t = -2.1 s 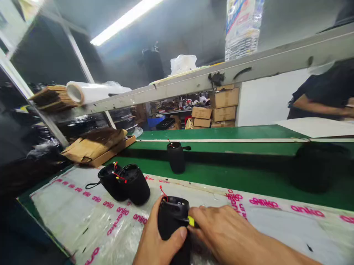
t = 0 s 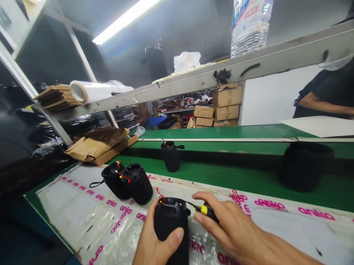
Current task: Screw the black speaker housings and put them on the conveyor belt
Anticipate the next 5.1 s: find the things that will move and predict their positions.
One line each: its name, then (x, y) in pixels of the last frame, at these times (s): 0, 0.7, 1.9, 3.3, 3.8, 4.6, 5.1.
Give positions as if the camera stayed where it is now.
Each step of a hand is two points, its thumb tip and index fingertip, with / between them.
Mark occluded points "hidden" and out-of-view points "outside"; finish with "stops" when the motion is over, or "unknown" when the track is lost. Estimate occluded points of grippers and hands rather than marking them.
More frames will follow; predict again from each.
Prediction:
yellow and black screwdriver: (204, 210) (204, 201) (202, 220) (204, 220) (200, 221) (214, 219) (196, 226)
black speaker housing: (172, 230) (178, 227) (177, 226) (179, 224) (177, 226) (175, 231) (174, 232)
left hand: (178, 223)/(162, 198) (181, 223)/(180, 195) (186, 225)/(167, 192) (188, 224)/(166, 194) (185, 225)/(164, 194) (178, 225)/(178, 202) (180, 231)/(160, 198)
right hand: (199, 214)/(193, 198) (198, 208)/(195, 199) (220, 224)/(206, 222) (223, 222)/(208, 223) (215, 221)/(206, 220) (210, 221)/(208, 223) (198, 231)/(199, 233)

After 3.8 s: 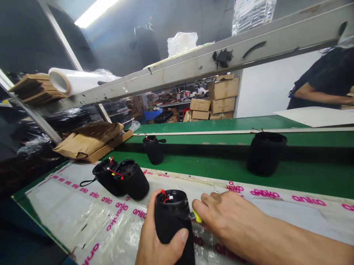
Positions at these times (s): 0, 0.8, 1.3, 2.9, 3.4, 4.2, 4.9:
yellow and black screwdriver: (197, 217) (212, 216) (193, 223) (134, 141) (163, 147) (198, 219) (189, 231)
black speaker housing: (174, 225) (170, 231) (170, 231) hidden (148, 223) (155, 240) (161, 241)
black speaker housing: (153, 149) (153, 149) (153, 149) (140, 153) (159, 155) (198, 180) (198, 180)
left hand: (181, 223)/(159, 192) (174, 225)/(174, 199) (177, 229)/(155, 196) unknown
right hand: (213, 216)/(203, 216) (208, 219)/(205, 220) (195, 228)/(196, 230) (134, 148)/(135, 142) (163, 154)/(165, 150) (200, 224)/(197, 223) (199, 233)/(194, 236)

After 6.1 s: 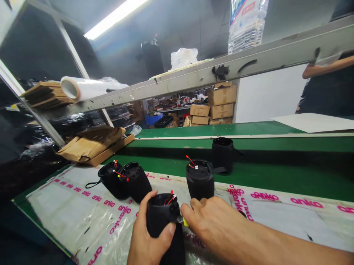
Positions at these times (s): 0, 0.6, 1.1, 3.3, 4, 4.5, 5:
yellow and black screwdriver: (185, 222) (188, 212) (184, 223) (191, 235) (185, 248) (193, 233) (202, 216)
black speaker housing: (165, 226) (161, 231) (163, 233) (156, 246) (156, 245) (160, 244) (137, 216)
left hand: (172, 217)/(158, 193) (162, 217)/(150, 193) (166, 222)/(148, 194) (143, 220)/(135, 203) (145, 227)/(140, 207) (154, 232)/(148, 208) (146, 207)/(123, 194)
right hand: (199, 224)/(190, 223) (187, 219)/(189, 219) (187, 229)/(188, 231) (185, 242)/(179, 219) (179, 258)/(172, 234) unknown

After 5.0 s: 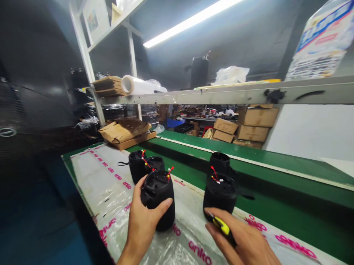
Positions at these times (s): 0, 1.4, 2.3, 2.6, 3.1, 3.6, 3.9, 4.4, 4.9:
yellow and black screwdriver: (222, 226) (241, 222) (225, 241) (225, 241) (238, 233) (247, 231) (239, 241) (245, 246) (241, 246)
black speaker housing: (158, 200) (171, 188) stops
black speaker housing: (220, 197) (196, 239) (196, 240) (197, 240) (195, 236) (208, 239) (211, 239) (213, 242) (209, 242)
left hand: (169, 196)/(150, 177) (214, 238)/(204, 206) (215, 240)/(196, 204) (217, 241)/(198, 205) (216, 237)/(191, 201) (220, 235)/(214, 211) (231, 239)/(212, 205) (235, 245)/(210, 203) (237, 248)/(209, 205)
right hand: (216, 222)/(210, 207) (232, 230)/(224, 215) (241, 252)/(230, 247) (239, 254)/(231, 249) (230, 236)/(222, 212) (238, 233)/(228, 213) (241, 248)/(243, 250) outside outside

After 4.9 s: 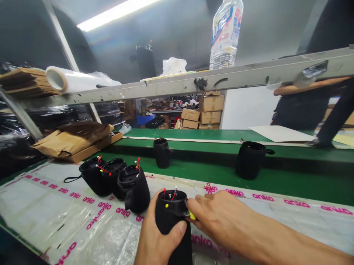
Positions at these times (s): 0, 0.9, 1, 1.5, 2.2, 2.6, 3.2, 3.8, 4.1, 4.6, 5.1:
yellow and black screwdriver: (191, 215) (162, 146) (160, 144) (170, 146) (190, 187) (198, 206) (198, 208) (202, 209) (200, 208) (202, 206) (202, 205)
black speaker housing: (173, 223) (96, 223) (97, 222) (99, 217) (103, 208) stops
black speaker housing: (161, 153) (153, 154) (153, 155) (158, 158) (160, 217) (172, 212) (179, 210) (184, 206) (184, 207) (178, 210) (183, 211)
left hand: (184, 219)/(167, 192) (93, 205)/(66, 208) (96, 202)/(67, 206) unknown
right hand: (203, 228)/(205, 233) (160, 152)/(160, 149) (158, 150)/(158, 146) (164, 152)/(165, 150) (185, 198)/(184, 192) (204, 210)/(199, 212) (217, 214)/(200, 210) (220, 214)/(209, 214) (218, 214)/(209, 213) (204, 209)/(203, 209) (207, 209)/(207, 213)

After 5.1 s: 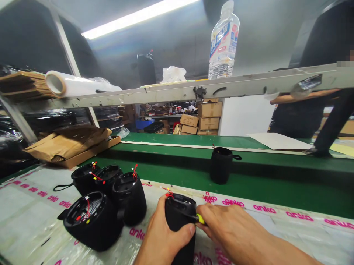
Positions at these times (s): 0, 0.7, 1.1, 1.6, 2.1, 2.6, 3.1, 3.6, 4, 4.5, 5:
yellow and black screwdriver: (200, 219) (202, 222) (207, 223) (209, 212) (210, 221) (205, 226) (207, 228) (205, 226) (211, 226) (207, 211) (203, 222)
black speaker housing: (180, 226) (183, 226) (188, 225) (187, 226) (181, 227) (182, 228) (183, 228) (183, 227) (188, 228) (175, 224) (177, 226)
left hand: (191, 222)/(179, 199) (190, 227)/(177, 196) (194, 225)/(176, 195) (195, 230)/(174, 197) (189, 227)/(185, 202) (193, 228)/(186, 201) (195, 228)/(184, 201) (194, 224)/(180, 199) (195, 229)/(177, 195) (182, 216)/(176, 198) (187, 220)/(168, 193)
right hand: (206, 223)/(206, 228) (217, 228)/(206, 228) (225, 232)/(213, 232) (202, 223)/(198, 211) (204, 227)/(206, 225) (204, 229)/(208, 232) (215, 231)/(210, 233) (220, 231)/(215, 238) (219, 229)/(217, 233) (201, 214)/(199, 214) (198, 227)/(202, 229)

